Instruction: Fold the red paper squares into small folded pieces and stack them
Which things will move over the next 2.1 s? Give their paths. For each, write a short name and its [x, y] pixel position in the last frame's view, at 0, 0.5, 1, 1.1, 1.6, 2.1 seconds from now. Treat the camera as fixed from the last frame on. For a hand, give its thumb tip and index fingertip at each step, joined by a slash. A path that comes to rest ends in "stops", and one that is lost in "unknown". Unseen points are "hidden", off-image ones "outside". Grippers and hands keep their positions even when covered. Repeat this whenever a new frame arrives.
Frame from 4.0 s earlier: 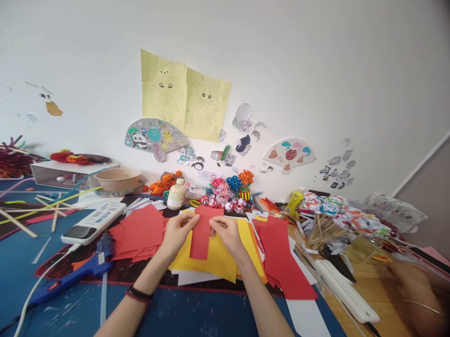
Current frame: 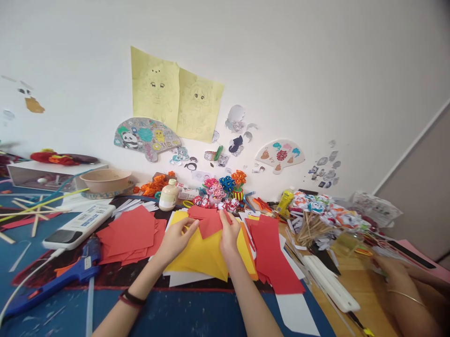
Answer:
red paper rectangle: [211, 225] [198, 247] [172, 220] [178, 220] [204, 218] [205, 222]
left hand: [197, 223]/[198, 227] [196, 225]/[191, 234] [165, 209]/[165, 213] [169, 210]/[169, 214] [198, 226]/[197, 217] [197, 228]/[200, 222]
right hand: [223, 212]/[223, 210] [198, 232]/[196, 238] [203, 231]/[202, 238] [199, 233]/[197, 229] [205, 222]/[202, 212] [206, 227]/[201, 223]

